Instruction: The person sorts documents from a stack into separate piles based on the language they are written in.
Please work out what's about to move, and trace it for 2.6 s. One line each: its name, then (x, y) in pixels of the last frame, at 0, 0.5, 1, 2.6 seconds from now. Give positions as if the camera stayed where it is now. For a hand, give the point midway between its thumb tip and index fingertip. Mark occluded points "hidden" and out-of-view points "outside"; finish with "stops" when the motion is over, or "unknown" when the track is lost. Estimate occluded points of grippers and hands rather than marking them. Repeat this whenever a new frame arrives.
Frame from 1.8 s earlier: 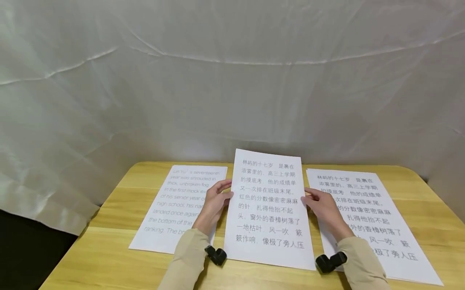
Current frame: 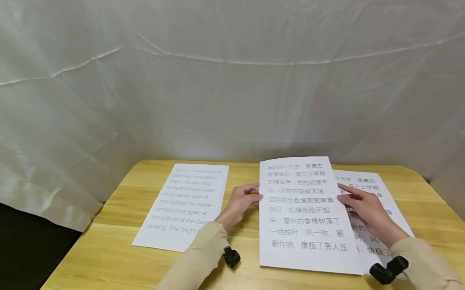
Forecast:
white sheet with Chinese text: (302, 212) (330, 213) (351, 213) (360, 218)
left hand: (263, 190) (290, 190) (310, 193) (311, 197)
right hand: (339, 190) (367, 194) (393, 197) unknown

